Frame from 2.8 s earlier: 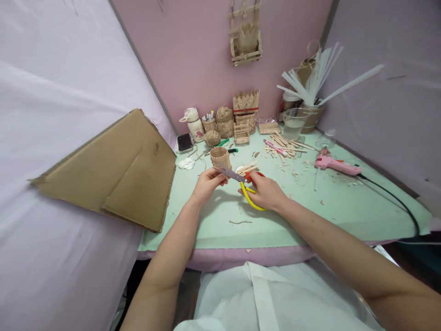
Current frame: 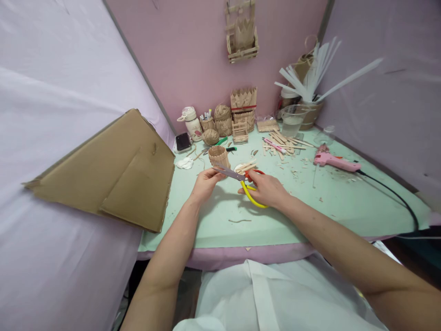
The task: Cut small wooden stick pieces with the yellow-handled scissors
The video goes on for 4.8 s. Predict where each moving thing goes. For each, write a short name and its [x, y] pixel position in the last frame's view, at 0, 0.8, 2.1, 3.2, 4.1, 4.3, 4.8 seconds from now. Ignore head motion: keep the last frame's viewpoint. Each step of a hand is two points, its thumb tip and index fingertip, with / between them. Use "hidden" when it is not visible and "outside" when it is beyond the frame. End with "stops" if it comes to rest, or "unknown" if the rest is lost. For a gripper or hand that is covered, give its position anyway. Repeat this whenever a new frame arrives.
yellow and red handled scissors: [243, 180] [248, 174] [245, 181] [256, 169] [258, 165] [257, 167] [252, 168]
small wooden stick piece: [225, 175] [225, 171] [224, 176] [240, 183] [241, 180] [239, 180] [235, 177]
left hand: [225, 174]/[226, 171] [224, 171]/[225, 171] [224, 175]/[226, 173] [243, 183]/[242, 184] [243, 182]/[241, 182] [241, 179]/[238, 180] [235, 175]/[233, 175]
right hand: [241, 188]/[248, 182] [244, 182]/[254, 181] [243, 188]/[250, 184] [243, 182]/[251, 177] stops

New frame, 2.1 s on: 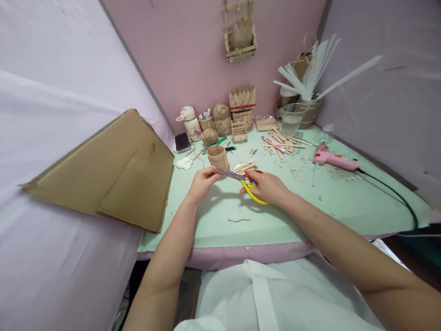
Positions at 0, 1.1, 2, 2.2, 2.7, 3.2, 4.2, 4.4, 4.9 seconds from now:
yellow and red handled scissors: [244, 180] [255, 169] [257, 165] [256, 166] [251, 167] [244, 176] stops
small wooden stick piece: [223, 176] [239, 182] [240, 179] [239, 179] [234, 176] [230, 173] stops
left hand: [223, 175]/[225, 173] [241, 182]/[241, 184] [242, 182]/[240, 182] [240, 179]/[237, 180] [234, 174]/[232, 174] [230, 173]/[227, 171] stops
right hand: [242, 188]/[249, 183] [242, 182]/[250, 176] [244, 179]/[251, 174] [244, 180]/[251, 175] [242, 179]/[251, 177] [242, 186]/[247, 178] stops

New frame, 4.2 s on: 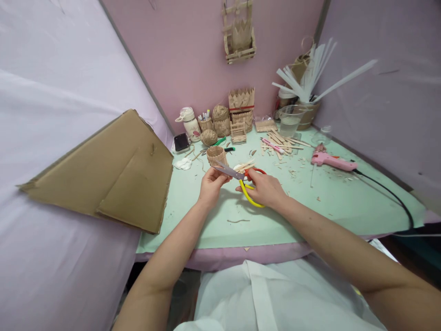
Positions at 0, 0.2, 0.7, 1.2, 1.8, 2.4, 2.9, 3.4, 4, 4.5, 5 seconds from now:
yellow and red handled scissors: [243, 178] [242, 178] [243, 179] [243, 178] [243, 178] [245, 175] [246, 174] [245, 175] [244, 182] [254, 187] [258, 186]
small wooden stick piece: [228, 175] [228, 175] [228, 175] [228, 174] [229, 174] [227, 172] [226, 173] [227, 171] [227, 172] [234, 176] [240, 178]
left hand: [228, 173]/[226, 170] [228, 174]/[226, 171] [228, 173]/[226, 171] [228, 173]/[226, 170] [227, 174]/[227, 171] [228, 173]/[226, 170] [228, 174]/[224, 170] [228, 172]/[225, 170] [227, 173]/[227, 173] [237, 175]/[236, 177] [245, 177]/[243, 180]
right hand: [240, 186]/[247, 181] [240, 186]/[248, 181] [240, 186]/[248, 181] [240, 186]/[247, 181] [240, 186]/[248, 180] [241, 183]/[250, 183] [241, 181]/[251, 182] [242, 184]/[247, 180] [239, 191]/[246, 188] [244, 198]/[260, 201] [249, 189]/[267, 203]

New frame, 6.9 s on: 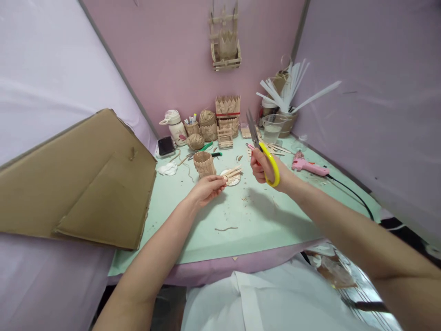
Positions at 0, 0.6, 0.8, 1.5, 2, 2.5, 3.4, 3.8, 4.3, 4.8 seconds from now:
yellow and red handled scissors: [261, 148] [229, 180] [227, 182] [227, 182] [227, 183] [227, 184] [229, 189] [229, 190] [227, 189] [237, 175]
small wooden stick piece: [225, 179] [213, 184] [211, 179] [210, 178] [211, 178] [212, 180] [207, 183] [210, 184] [205, 184] [223, 187]
left hand: [228, 181]/[225, 181] [217, 183]/[216, 182] [213, 180]/[212, 179] [212, 179]/[212, 178] [212, 180]/[213, 179] [213, 180]/[214, 180] [207, 187]/[213, 182] [212, 188]/[215, 185] [206, 186]/[207, 185] [223, 192]/[222, 189]
right hand: [252, 147]/[255, 162] [225, 189]/[231, 184] [225, 192]/[229, 185] [225, 193]/[230, 186] [225, 194]/[229, 185] [224, 194]/[230, 185] [227, 199]/[232, 193] [225, 202]/[231, 192] [229, 196]/[233, 193] [227, 191]/[230, 181]

